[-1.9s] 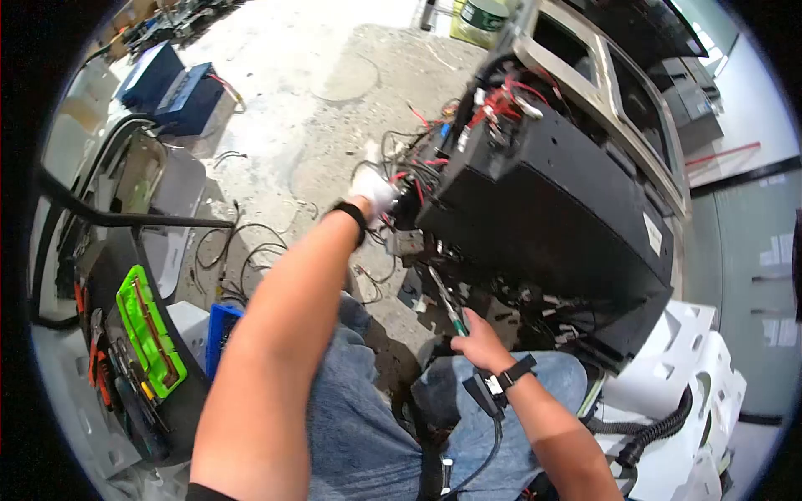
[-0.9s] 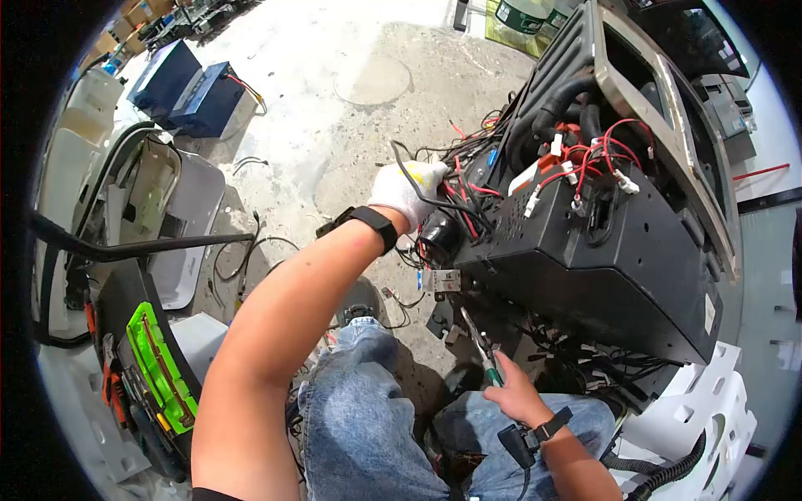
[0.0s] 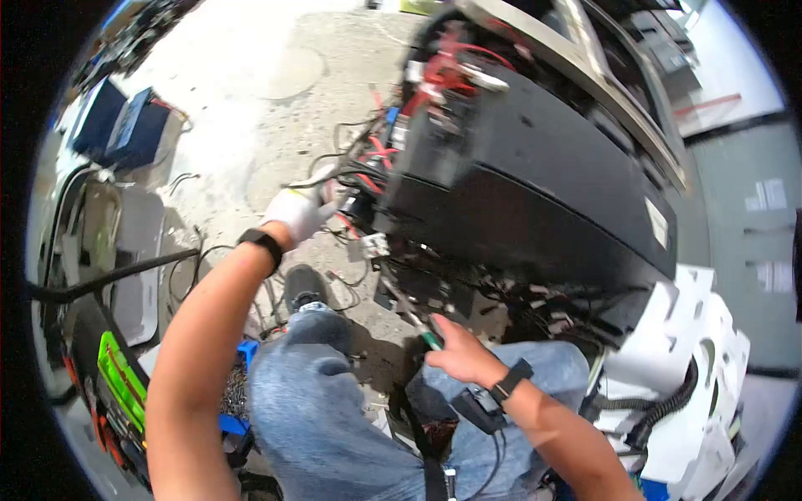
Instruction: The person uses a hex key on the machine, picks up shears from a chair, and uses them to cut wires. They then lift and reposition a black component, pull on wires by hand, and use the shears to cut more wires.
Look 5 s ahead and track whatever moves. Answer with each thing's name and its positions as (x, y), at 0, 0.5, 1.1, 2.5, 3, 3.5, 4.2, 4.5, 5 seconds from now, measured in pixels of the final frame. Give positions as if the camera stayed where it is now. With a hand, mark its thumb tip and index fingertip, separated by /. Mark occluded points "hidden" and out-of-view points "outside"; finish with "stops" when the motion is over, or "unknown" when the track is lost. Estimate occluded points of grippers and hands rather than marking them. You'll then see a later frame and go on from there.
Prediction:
green-handled metal shears: (417, 321) (406, 362) outside (148, 481) outside hidden hidden hidden hidden
tangled black and red wire harness: (357, 173) (339, 187) stops
left hand: (336, 202)/(335, 173) (302, 207)/(298, 182) outside (155, 496)/(156, 493) outside/(134, 499) (341, 414)/(303, 328) (543, 196)/(534, 91) (534, 214)/(527, 97) (495, 257)/(522, 112)
right hand: (428, 357)/(436, 316) (419, 409)/(421, 350) outside outside outside/(438, 477) (476, 433)/(463, 412) (564, 323)/(563, 303) (603, 322)/(606, 301) (692, 287)/(691, 266)

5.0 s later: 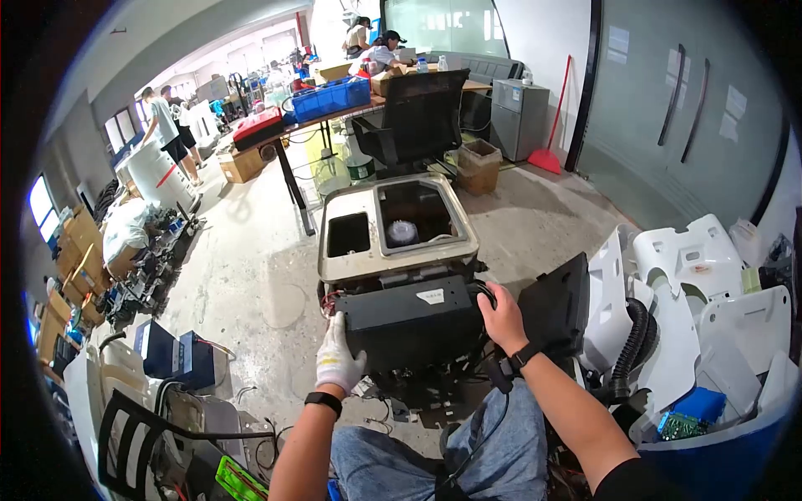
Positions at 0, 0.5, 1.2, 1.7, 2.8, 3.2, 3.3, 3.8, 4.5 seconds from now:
left hand: (362, 353)/(338, 314) (349, 347)/(333, 316) (329, 288)/(328, 288) (322, 294)/(321, 293) (352, 315)/(344, 290) (333, 284)/(330, 279) stops
right hand: (480, 298)/(489, 285) (445, 295)/(462, 273) (447, 296)/(462, 272) (447, 296)/(462, 272) (447, 296)/(461, 272) (447, 296)/(462, 272) (447, 296)/(462, 272) (447, 295)/(461, 271) (449, 298)/(467, 273)

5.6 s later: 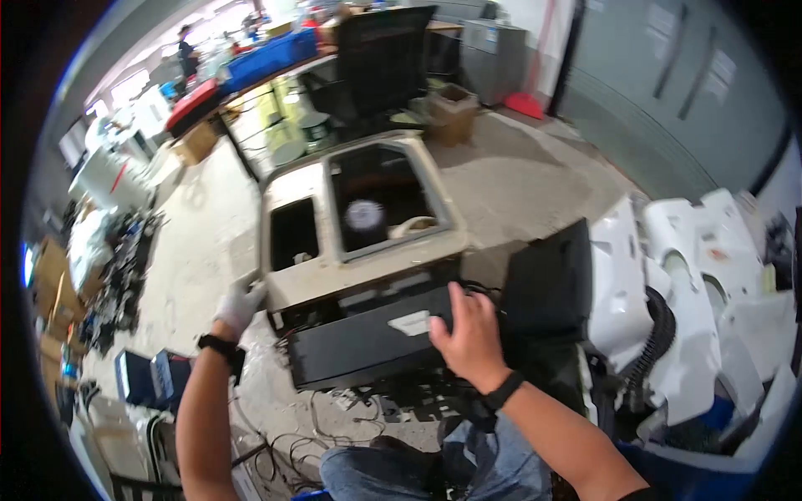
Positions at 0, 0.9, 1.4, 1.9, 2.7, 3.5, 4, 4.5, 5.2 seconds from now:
red wires with white connectors: (284, 339) (284, 339) (284, 339) (284, 339) (293, 336) (290, 337) (290, 334) (284, 332) (281, 320)
left hand: (265, 284)/(265, 273) (263, 284)/(278, 300) (268, 300)/(270, 289) (267, 302)/(271, 300) (285, 354)/(286, 342) (282, 353)/(285, 339) (280, 348)/(284, 321) (279, 341)/(274, 333) (272, 330)/(274, 330)

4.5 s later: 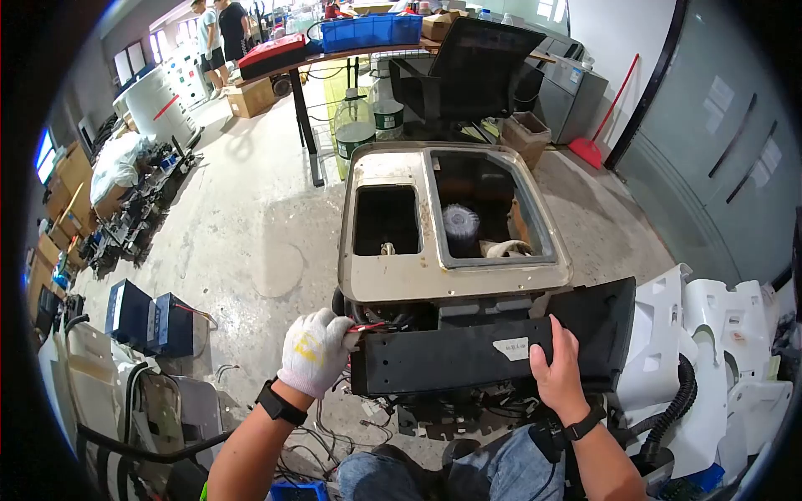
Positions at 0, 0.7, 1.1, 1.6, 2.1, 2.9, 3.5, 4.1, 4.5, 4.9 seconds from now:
red wires with white connectors: (366, 328) (362, 313) (363, 316) (350, 336) stops
bundle of looped black cables: hidden hidden hidden hidden hidden (572, 387) (552, 341) (545, 332) (548, 350) (547, 352)
left hand: (354, 336)/(350, 325) (346, 321)/(347, 321) (344, 325)/(343, 323) (323, 379)/(318, 364) (353, 410)/(348, 386) (387, 394)/(357, 362) (426, 375)/(386, 336) (416, 371)/(379, 334) (421, 371)/(384, 334) (425, 371)/(383, 332)
right hand: (532, 350)/(554, 318) (532, 350)/(553, 318) (533, 350)/(554, 318) (533, 347)/(551, 317) (532, 344)/(548, 315) (602, 426)/(615, 405) (540, 366)/(563, 342) (580, 331)/(576, 320) (570, 377)/(581, 364) (453, 417)/(449, 400)

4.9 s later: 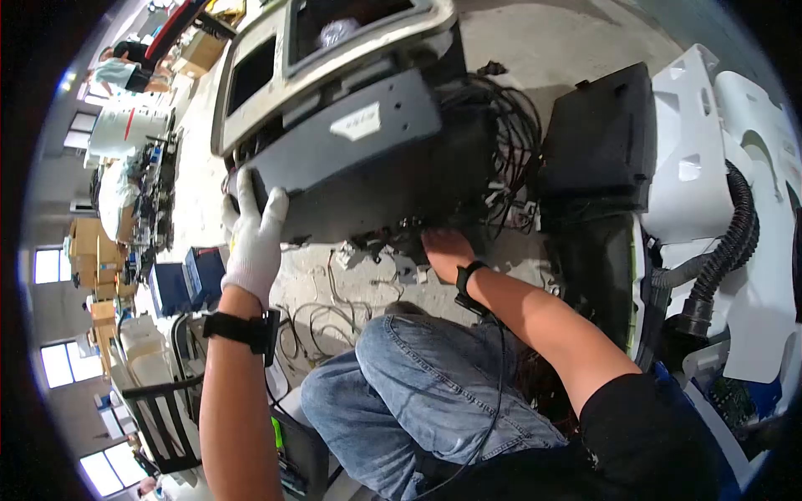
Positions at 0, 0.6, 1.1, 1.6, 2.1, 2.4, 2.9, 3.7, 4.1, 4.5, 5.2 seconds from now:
long black cable with end module: hidden (392, 272) (392, 271) (370, 269) (300, 302) (288, 306) (332, 336) (278, 399) (259, 367) (296, 325) (292, 290)
thin black wire: hidden hidden hidden hidden hidden hidden hidden hidden hidden (215, 281) (272, 219)
left hand: (281, 195)/(246, 173) (285, 187)/(244, 169) (244, 217)/(231, 190) (223, 297)/(223, 288) (232, 295)/(232, 287) (271, 286)/(284, 286) (292, 313)/(302, 315) (222, 423)/(231, 421) (283, 466)/(292, 460) (244, 337)/(255, 332) (257, 222)/(263, 225)
right hand: (434, 253)/(427, 234) (439, 304)/(441, 303) (420, 286)/(424, 285) (383, 278)/(381, 265) (308, 313)/(301, 301) (298, 330)/(288, 311) (335, 329)/(346, 325) (305, 342)/(312, 335) (283, 341)/(286, 321) (287, 325)/(284, 308) (293, 300)/(295, 289)

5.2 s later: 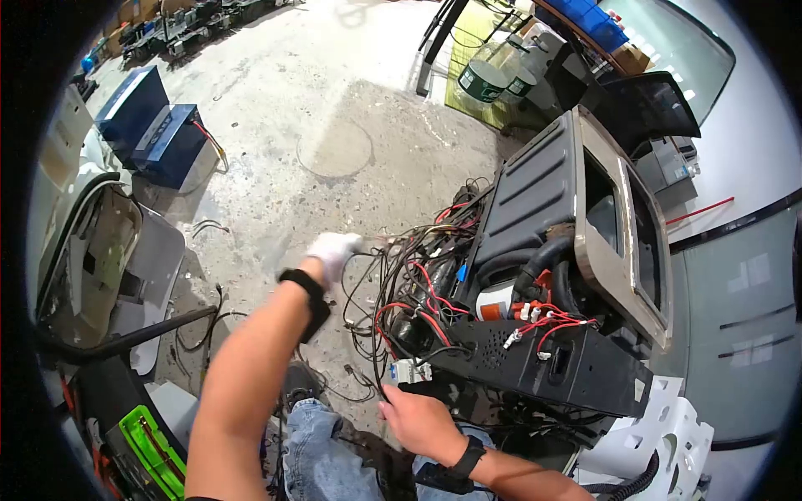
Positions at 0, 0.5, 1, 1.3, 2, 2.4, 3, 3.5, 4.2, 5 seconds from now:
tangled black and red wire harness: (411, 278) (411, 278) (411, 278) (411, 278) (411, 278) (428, 265) (427, 260) (374, 314) stops
long black cable with end module: (380, 391) (387, 379) (374, 393) (360, 387) (383, 442) (358, 415) (362, 398) (393, 412) (502, 490) outside
thin black wire: (371, 254) (260, 217) (256, 223) (344, 313) (337, 264) (337, 264) (337, 264) hidden hidden hidden
left hand: (356, 238)/(356, 248) (201, 218)/(211, 229) (203, 223)/(213, 234) (365, 310)/(365, 299) (398, 337)/(390, 325) (432, 255)/(417, 238) (422, 258)/(415, 256) (394, 307)/(386, 287) (511, 494)/(490, 487) outside
right hand: (382, 409)/(380, 390) (393, 399)/(395, 385) (384, 414)/(379, 393) (375, 402)/(373, 391) (405, 467)/(388, 447) (393, 451)/(364, 428) (404, 436)/(381, 414) (394, 450)/(378, 426) outside (513, 500)/(513, 496)

